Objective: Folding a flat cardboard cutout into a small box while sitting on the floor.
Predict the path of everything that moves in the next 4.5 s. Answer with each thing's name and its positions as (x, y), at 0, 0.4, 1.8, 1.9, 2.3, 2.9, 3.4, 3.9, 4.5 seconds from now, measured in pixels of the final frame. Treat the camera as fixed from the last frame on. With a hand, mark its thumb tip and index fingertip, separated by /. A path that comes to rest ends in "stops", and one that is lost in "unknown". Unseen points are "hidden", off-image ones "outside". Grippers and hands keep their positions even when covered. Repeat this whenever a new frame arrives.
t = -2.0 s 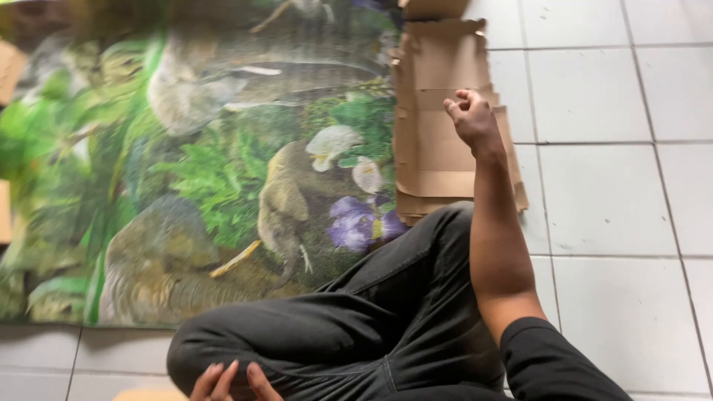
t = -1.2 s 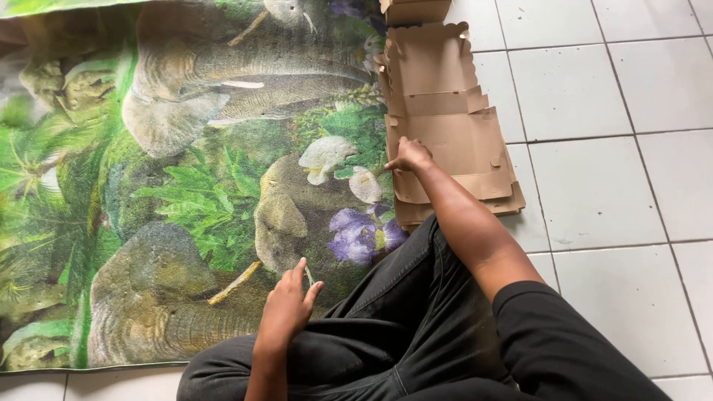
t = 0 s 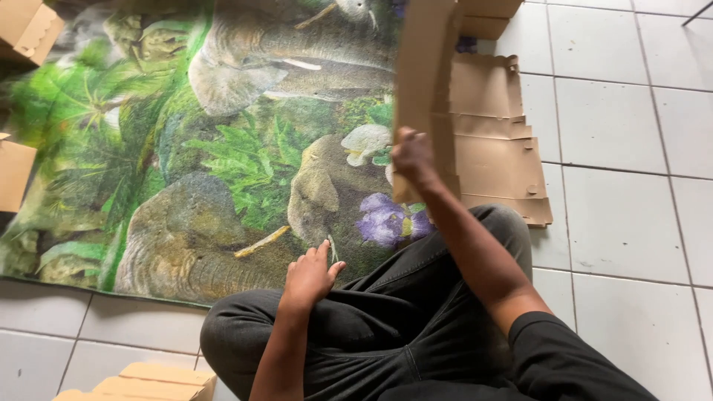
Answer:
brown cardboard box cutout with scalloped lid: (428, 95) (316, 155) stops
left hand: (342, 262)/(327, 242) (324, 253)/(303, 244) (315, 215)/(306, 226) (311, 210)/(313, 225) (326, 233)/(320, 230) (329, 231)/(324, 226) (338, 226)/(323, 224) (332, 241)/(320, 228) (323, 228)/(321, 227)
right hand: (403, 148)/(401, 143) (290, 204)/(299, 202) (371, 180)/(375, 185) (373, 179)/(372, 187) (372, 206)/(368, 201) (369, 204)/(370, 204) (366, 217)/(370, 204) (376, 213)/(369, 203) (362, 206)/(361, 201)

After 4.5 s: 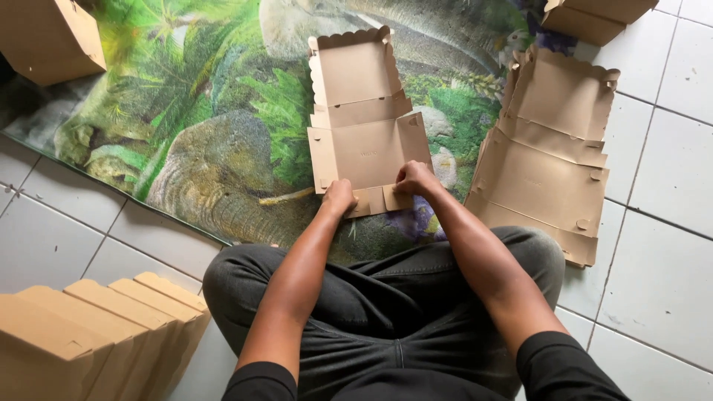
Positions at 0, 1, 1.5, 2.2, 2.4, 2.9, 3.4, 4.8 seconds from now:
left hand: (349, 200)/(347, 199) (340, 141)/(337, 125) (346, 140)/(340, 123) (348, 142)/(340, 126) (347, 143)/(338, 125) (343, 187)/(333, 171) (359, 214)/(366, 210) (340, 208)/(319, 171)
right hand: (394, 191)/(395, 184) (393, 133)/(389, 114) (392, 133)/(389, 116) (397, 137)/(391, 117) (394, 140)/(391, 118) (420, 163)/(420, 148) (419, 207)/(394, 192) (406, 188)/(414, 167)

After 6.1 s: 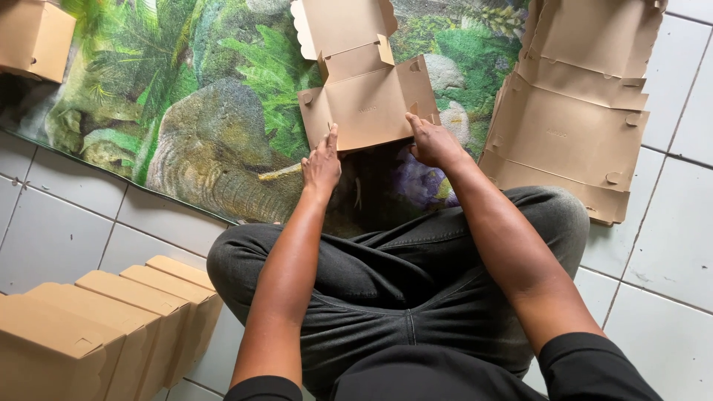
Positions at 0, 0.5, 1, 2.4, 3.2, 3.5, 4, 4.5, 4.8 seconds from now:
left hand: (331, 159)/(334, 123) (328, 157)/(330, 126) (327, 155)/(329, 125) (408, 137)/(388, 111) (399, 127)/(397, 125) (398, 123)/(400, 124) (399, 123)/(401, 124) (402, 132)/(404, 125) (402, 135)/(404, 126)
right hand: (413, 148)/(407, 118) (424, 137)/(407, 103) (420, 134)/(405, 99) (419, 126)/(426, 110) (411, 127)/(417, 110) (407, 128)/(413, 114) (402, 130)/(412, 115) (406, 129)/(418, 111) (408, 134)/(416, 118)

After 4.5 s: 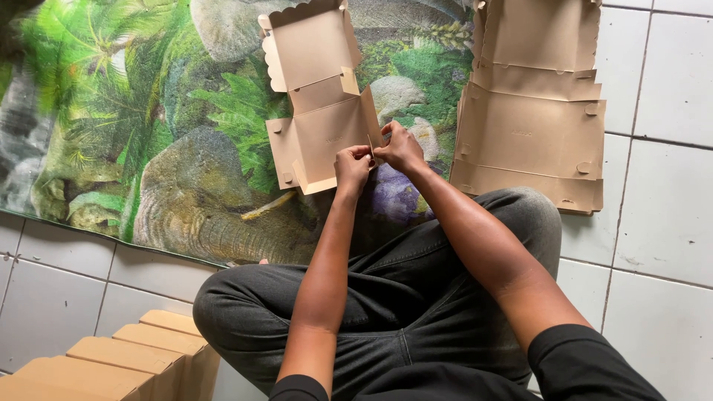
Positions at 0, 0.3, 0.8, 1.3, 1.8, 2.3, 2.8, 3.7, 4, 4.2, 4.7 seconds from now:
right hand: (375, 152)/(383, 133) (377, 156)/(382, 140) (371, 156)/(379, 140) (375, 154)/(383, 142) (378, 153)/(382, 145) stops

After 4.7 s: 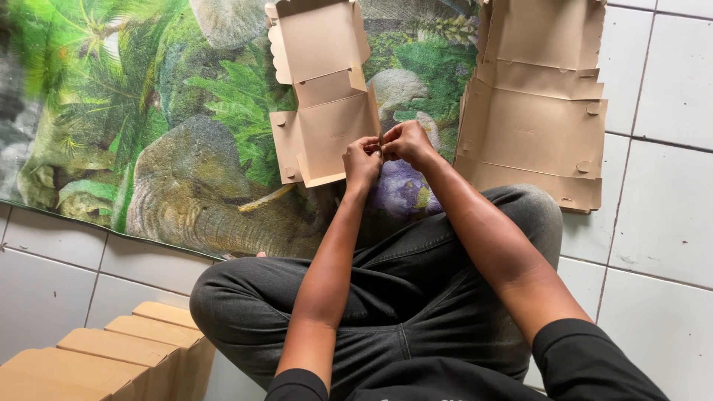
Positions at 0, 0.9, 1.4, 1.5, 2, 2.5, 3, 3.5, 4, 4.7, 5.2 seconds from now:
left hand: (379, 152)/(380, 138) (380, 158)/(382, 140) (378, 152)/(380, 145) (378, 152)/(380, 145) (377, 155)/(380, 149) (379, 156)/(382, 148) (376, 154)/(381, 147) (364, 144)/(360, 132) (250, 172)/(243, 170) (293, 182)/(283, 189) (292, 185)/(296, 188)
right hand: (380, 150)/(380, 143) (382, 154)/(379, 147) (379, 149)/(385, 141) (381, 150)/(385, 142) (383, 148)/(377, 141) (382, 149)/(379, 148) (383, 156)/(383, 148) (387, 149)/(383, 145) (395, 153)/(395, 154) (393, 145)/(391, 151) (382, 145)/(392, 144)

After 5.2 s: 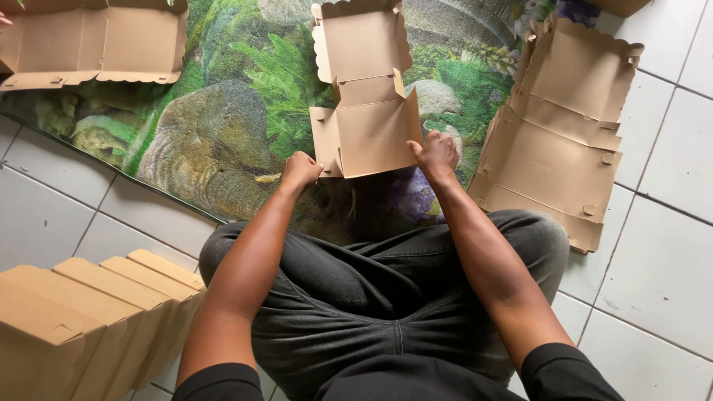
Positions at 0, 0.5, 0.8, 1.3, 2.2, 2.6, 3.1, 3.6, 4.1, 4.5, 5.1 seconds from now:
left hand: (318, 167)/(321, 171) (328, 171)/(317, 158) (335, 168)/(326, 154) (336, 166)/(329, 158) (342, 169)/(329, 158) (338, 170)/(332, 161) (335, 170)/(332, 160) (334, 172)/(330, 161) (336, 170)/(332, 159) stops
right hand: (414, 148)/(423, 149) (344, 162)/(348, 151) (339, 160)/(345, 148) (341, 158)/(345, 150) (336, 162)/(341, 155) (341, 163)/(338, 159) (337, 166)/(339, 160) (338, 169)/(337, 161) stops

